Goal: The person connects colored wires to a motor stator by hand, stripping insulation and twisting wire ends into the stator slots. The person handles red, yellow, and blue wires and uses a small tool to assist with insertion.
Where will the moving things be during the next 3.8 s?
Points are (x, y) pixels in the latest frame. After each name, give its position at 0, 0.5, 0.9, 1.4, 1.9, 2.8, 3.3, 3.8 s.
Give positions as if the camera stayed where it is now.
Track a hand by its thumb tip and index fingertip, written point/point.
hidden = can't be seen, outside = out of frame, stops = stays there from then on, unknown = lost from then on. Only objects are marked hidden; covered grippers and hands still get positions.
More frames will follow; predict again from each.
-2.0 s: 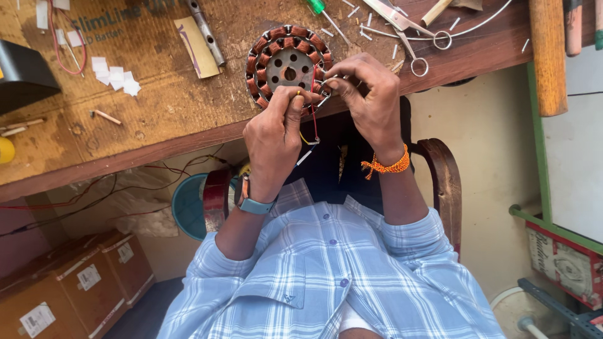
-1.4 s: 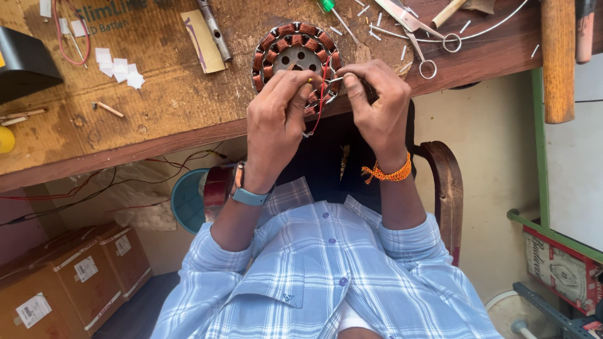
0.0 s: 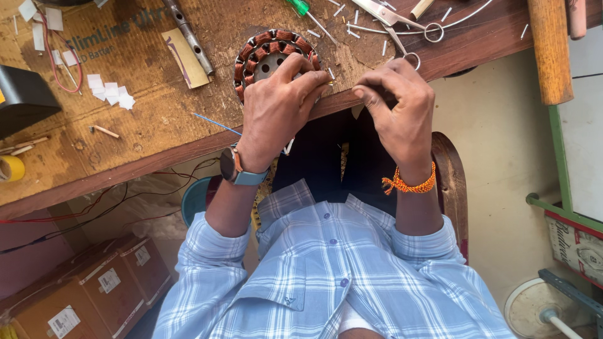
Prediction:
right hand: (356, 88)/(362, 81) (349, 85)/(360, 77) (348, 84)/(360, 76) (337, 90)/(342, 81) (333, 100)/(336, 90) (342, 85)/(349, 77) (347, 75)/(351, 65) (342, 66)/(347, 56)

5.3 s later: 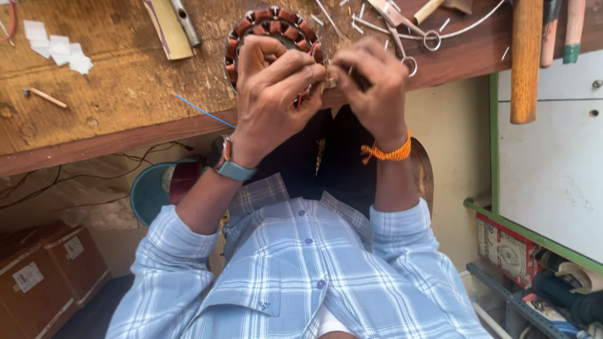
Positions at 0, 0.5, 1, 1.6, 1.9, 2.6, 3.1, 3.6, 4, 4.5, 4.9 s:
yellow wire: hidden hidden (300, 82) (303, 80) (305, 83) (307, 84) (314, 87) (306, 89) stops
right hand: (331, 68)/(338, 62) (332, 66)/(339, 57) (344, 78)/(339, 60) (340, 84)/(333, 72) (343, 69)/(331, 56) (338, 69)/(346, 63) (334, 77)/(361, 42) (336, 79)/(344, 60) (328, 82)/(333, 73) (328, 91)/(339, 68) (329, 80)/(334, 75)

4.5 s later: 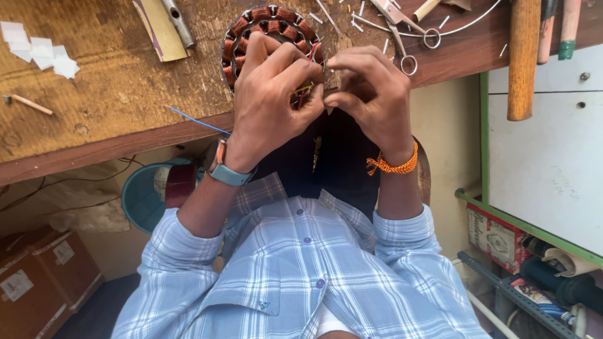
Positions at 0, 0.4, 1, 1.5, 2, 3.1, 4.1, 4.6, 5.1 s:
yellow wire: (303, 89) (304, 89) (302, 90) (304, 91) (303, 91) hidden (324, 75) stops
right hand: (328, 91)/(339, 67) (328, 79)/(334, 75) (330, 78)/(334, 72) (332, 84)/(333, 77) (328, 86)/(333, 81) (333, 81)/(335, 62) (333, 85)/(343, 66) (329, 75)/(343, 69) (331, 73)/(335, 67)

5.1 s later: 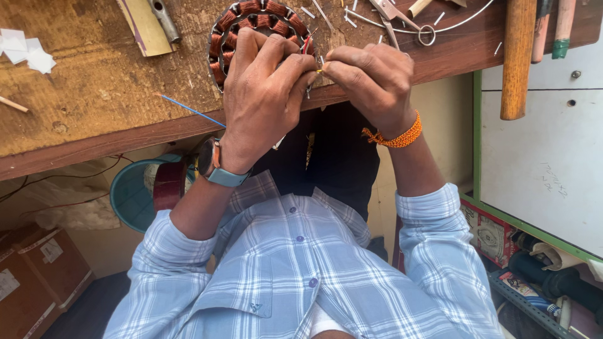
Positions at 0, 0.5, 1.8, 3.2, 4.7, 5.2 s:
yellow wire: (318, 71) (310, 77) (285, 72) (280, 73) (264, 86) (264, 70)
blue wire: (194, 111) (194, 111) (194, 111) (214, 112) (367, 175) (363, 155)
red wire: (306, 45) (306, 45) (306, 45) (306, 45) (264, 81) (284, 85)
left hand: (309, 75)/(311, 64) (311, 88)/(315, 63) (304, 68)/(299, 33) (308, 81)/(306, 47) (225, 136)/(230, 122) (239, 138)/(250, 132)
right hand: (323, 70)/(327, 64) (325, 70)/(328, 67) (346, 129)/(330, 138) (255, 141)/(250, 125) (320, 166)/(305, 160) (296, 150)/(314, 104)

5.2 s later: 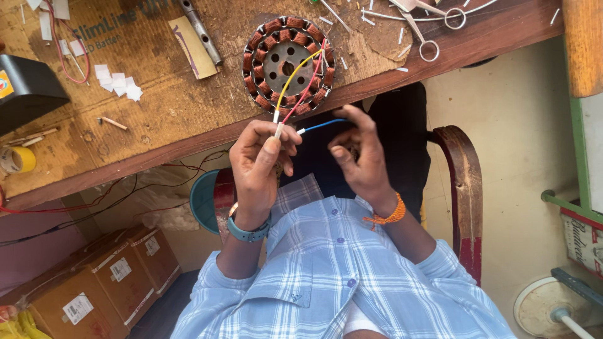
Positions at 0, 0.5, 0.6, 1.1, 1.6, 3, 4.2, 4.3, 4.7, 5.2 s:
yellow wire: (290, 77) (283, 67) (279, 65) (277, 57) stops
blue wire: (318, 125) (317, 142) (317, 135) (309, 124) (324, 137) (280, 119) (342, 88) stops
red wire: (308, 89) (314, 91) (312, 88) (294, 80) (297, 71) stops
left hand: (273, 139)/(283, 134) (283, 133)/(286, 128) (278, 130)/(281, 123) (255, 111)/(248, 100) (329, 151)/(329, 133) (286, 120)/(282, 113) (335, 91)/(336, 84) (335, 90)/(334, 83) (335, 93)/(335, 82) (337, 92)/(338, 79)
right hand: (331, 150)/(348, 105) (335, 146)/(336, 139) (345, 142)/(344, 134) (350, 144)/(360, 138) (346, 142)/(351, 141) (370, 83)/(369, 82) (411, 119)/(427, 101) (391, 128)/(390, 119) (351, 85)/(355, 71) (356, 87)/(364, 82)

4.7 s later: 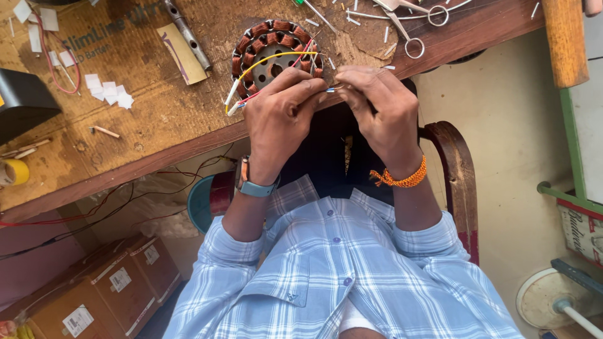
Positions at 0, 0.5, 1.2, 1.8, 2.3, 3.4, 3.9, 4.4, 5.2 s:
blue wire: (330, 89) (331, 88) (249, 103) (250, 103) (256, 104) (258, 104) (256, 105) (256, 105) (323, 101)
left hand: (325, 93)/(324, 83) (327, 92)/(327, 80) (334, 93)/(338, 80) (335, 93)/(338, 83) (329, 94)/(332, 82) (328, 98)/(335, 84) (327, 99)/(334, 85) (328, 100)/(337, 87) (335, 104)/(332, 91)
right hand: (340, 84)/(343, 70) (346, 87)/(353, 82) (356, 83)/(365, 79) (355, 86)/(366, 80) (340, 101)/(349, 93) (346, 80)/(348, 73) (338, 109)/(338, 100) (357, 81)/(360, 77) (347, 100)/(351, 94)

